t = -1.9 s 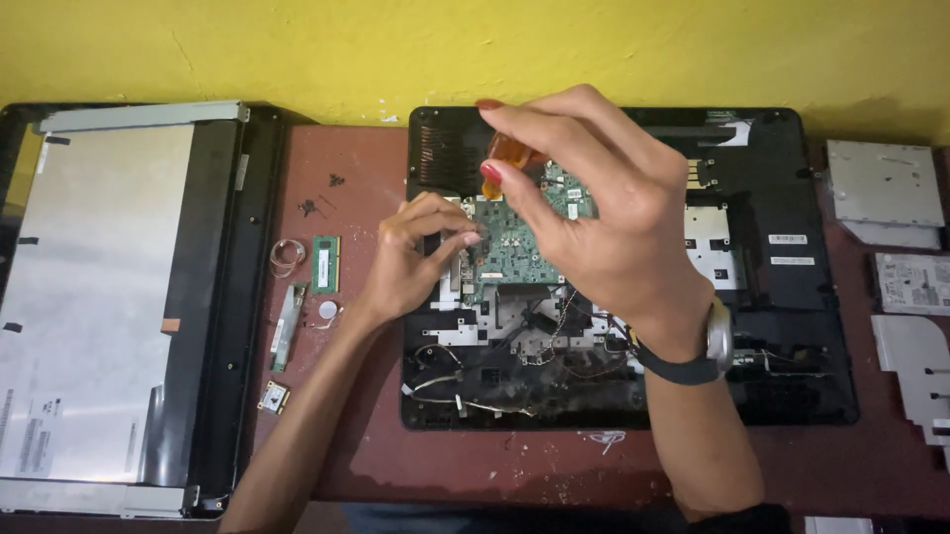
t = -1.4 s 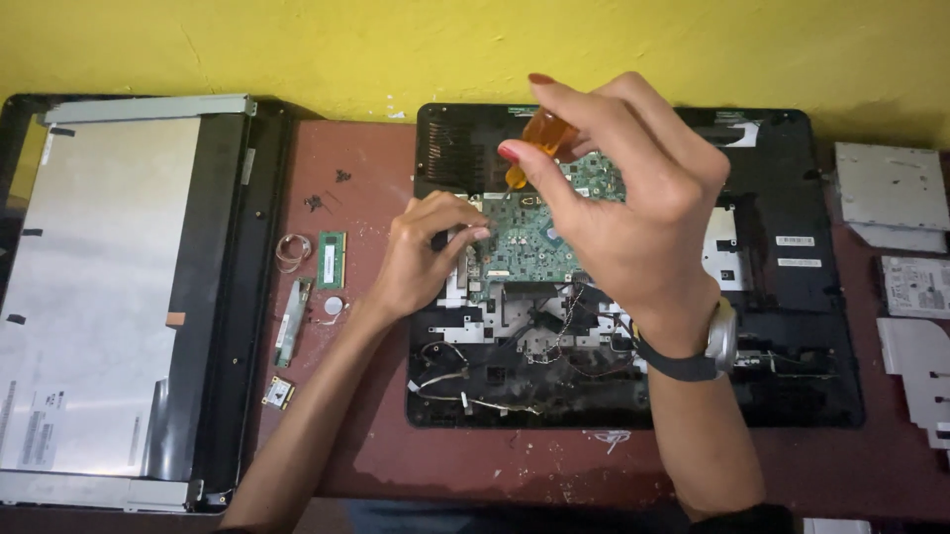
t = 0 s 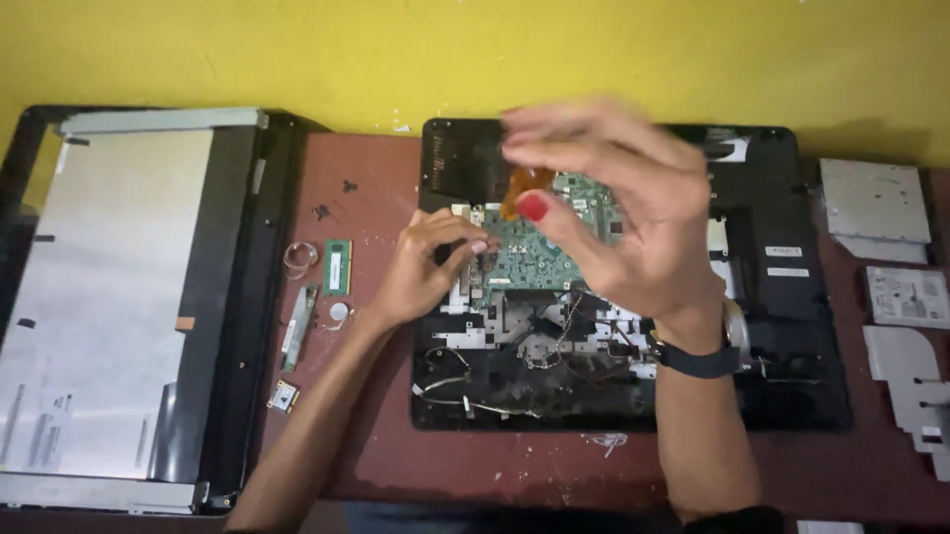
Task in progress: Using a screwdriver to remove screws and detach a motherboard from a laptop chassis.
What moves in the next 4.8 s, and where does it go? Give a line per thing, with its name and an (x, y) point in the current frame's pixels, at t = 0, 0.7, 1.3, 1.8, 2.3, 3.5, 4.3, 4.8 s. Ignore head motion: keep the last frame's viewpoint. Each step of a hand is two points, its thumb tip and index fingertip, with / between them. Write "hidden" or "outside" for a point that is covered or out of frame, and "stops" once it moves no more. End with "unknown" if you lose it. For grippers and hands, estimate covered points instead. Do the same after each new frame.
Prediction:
orange-handled screwdriver: (518, 193) (528, 182) (523, 188) (517, 191) (512, 185) (524, 183) (530, 184) (518, 169)
left hand: (487, 248)/(497, 239) (488, 248)/(495, 236) (486, 249)/(489, 243) (486, 248)/(494, 238) (490, 251)/(493, 235) (487, 248)/(490, 239) (458, 257)/(487, 237) (481, 247)/(489, 243)
right hand: (523, 195)/(510, 159) (557, 169)/(530, 148) (502, 200)/(525, 166) (519, 158)/(528, 141) (526, 163)/(514, 149) (538, 141)/(530, 135) (550, 175)/(522, 142) (513, 168)/(520, 112)

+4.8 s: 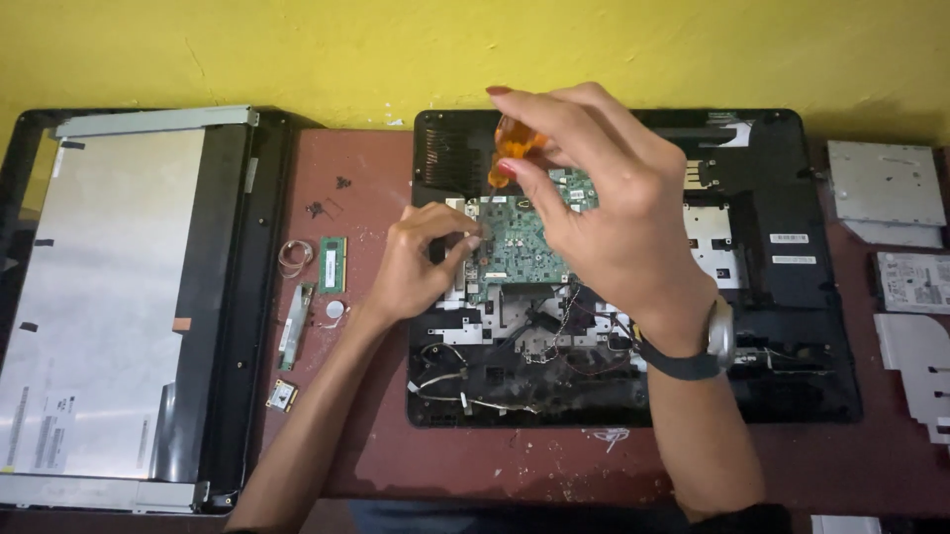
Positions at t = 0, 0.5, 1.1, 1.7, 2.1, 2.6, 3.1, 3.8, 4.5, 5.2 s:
orange-handled screwdriver: (505, 160) (554, 149) (620, 129) (507, 134) (508, 135) (498, 134) (475, 118) (466, 109) (483, 126) (469, 130)
left hand: (478, 241)/(485, 237) (485, 244)/(484, 237) (505, 246)/(518, 205) (471, 196)/(479, 182) (474, 197)/(480, 182) (476, 199)/(482, 188) (456, 199)/(478, 185) stops
right hand: (501, 159)/(503, 100) (555, 139)/(580, 74) (639, 97)/(674, 50) (510, 125)/(508, 79) (512, 124)/(510, 80) (486, 135)/(496, 83) (454, 73)/(483, 69) (472, 69)/(460, 41) (483, 87)/(495, 60) (464, 89)/(474, 79)

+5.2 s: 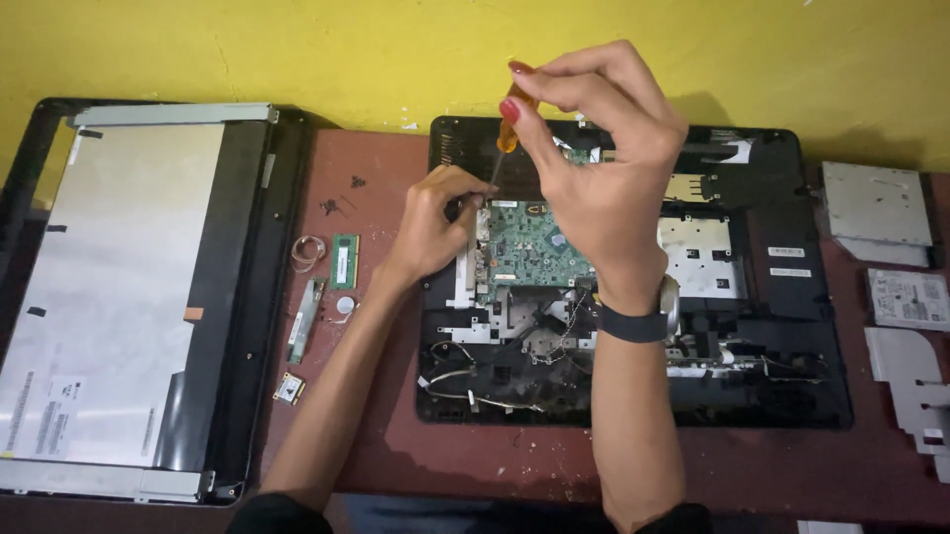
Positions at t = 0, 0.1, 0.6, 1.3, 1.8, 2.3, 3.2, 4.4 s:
right hand: (506, 93)/(518, 84) (522, 91)/(513, 76) (505, 95)/(511, 78) (543, 96)/(525, 75) (508, 102)/(511, 83) (515, 96)/(521, 80) (538, 99)/(518, 84) (514, 103)/(527, 97)

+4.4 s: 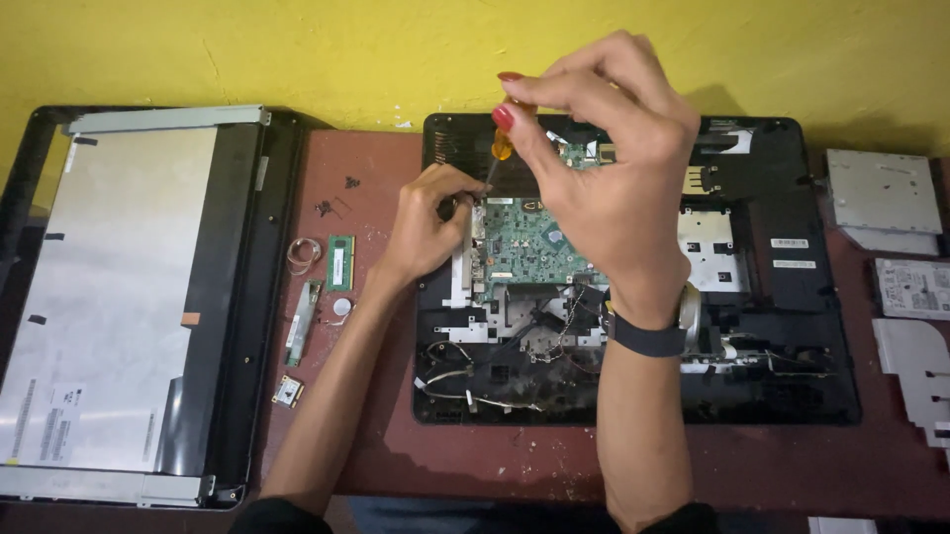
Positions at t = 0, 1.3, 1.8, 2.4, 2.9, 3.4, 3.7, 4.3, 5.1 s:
orange-handled screwdriver: (503, 138) (516, 125) (503, 136) (514, 128) (519, 127) (508, 128) (517, 125) (522, 117) (671, 112)
left hand: (459, 205)/(485, 192) (458, 204)/(486, 191) (456, 204)/(484, 190) (458, 204)/(484, 190) (459, 206)/(485, 189) (458, 206)/(486, 192) (461, 205)/(487, 190) (457, 207)/(486, 190) (527, 264)/(542, 254)
right hand: (497, 97)/(509, 91) (540, 89)/(525, 68) (504, 100)/(506, 86) (534, 99)/(527, 48) (545, 98)/(519, 71) (513, 104)/(505, 71) (545, 103)/(518, 61) (518, 104)/(522, 51) (692, 64)/(775, 9)

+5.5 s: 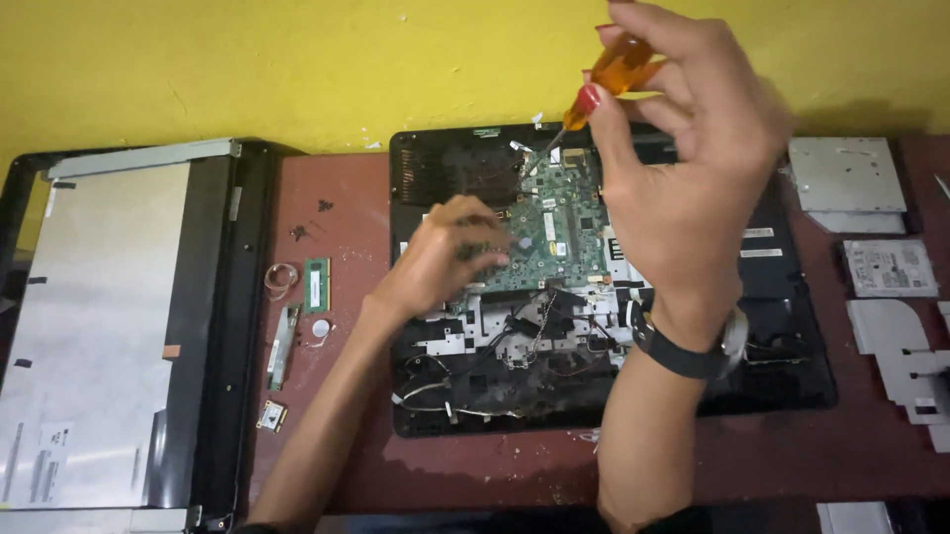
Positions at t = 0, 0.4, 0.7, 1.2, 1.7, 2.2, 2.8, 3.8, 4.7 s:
orange-handled screwdriver: (582, 108) (556, 110) (553, 108) (549, 117) (552, 107) (542, 108) (516, 115) (542, 103) (561, 137)
left hand: (506, 257)/(513, 243) (534, 190)/(535, 186) (529, 186)/(531, 182) (530, 189)/(530, 185) (507, 194)/(523, 188) (504, 193)/(521, 188) (517, 195)/(519, 192) stops
right hand: (587, 74)/(614, 22) (553, 90)/(557, 38) (551, 87)/(554, 37) (542, 76)/(546, 51) (539, 63)/(551, 50) (524, 69)/(527, 49) (517, 71)/(493, 64) (544, 56)/(542, 34) (554, 123)/(571, 92)

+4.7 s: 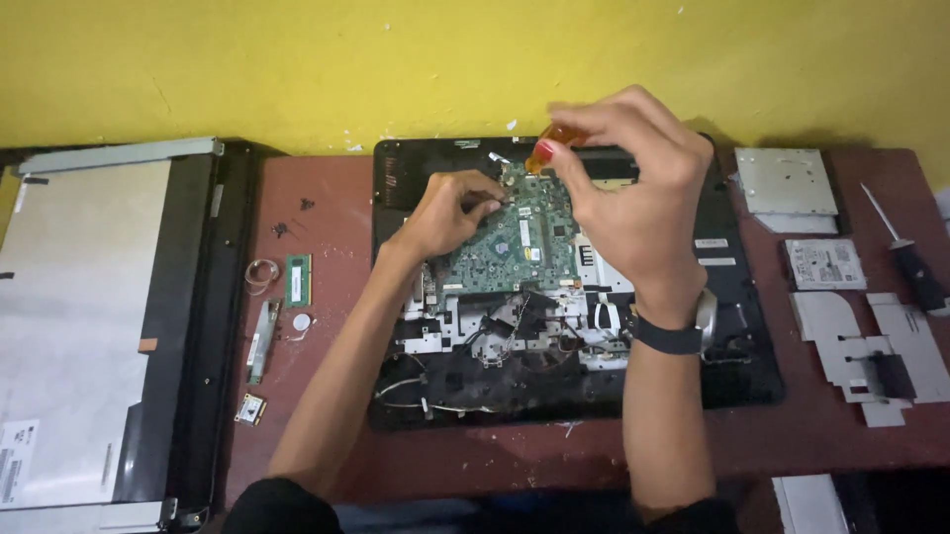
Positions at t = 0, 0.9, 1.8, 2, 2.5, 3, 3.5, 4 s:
orange-handled screwdriver: (542, 154) (556, 123) (559, 135) stops
left hand: (500, 206)/(507, 200) (484, 208)/(499, 195) (485, 208)/(500, 195) (478, 210)/(498, 195) (475, 214)/(503, 203) (483, 207)/(504, 192) (487, 199)/(502, 192) (503, 204)/(507, 198)
right hand: (536, 141)/(552, 114) (570, 97)/(574, 67) (561, 117)/(565, 94) (566, 126)/(568, 87) (542, 128)/(554, 99) (552, 107)/(564, 96) (542, 113)/(559, 96) (561, 122)/(559, 92)

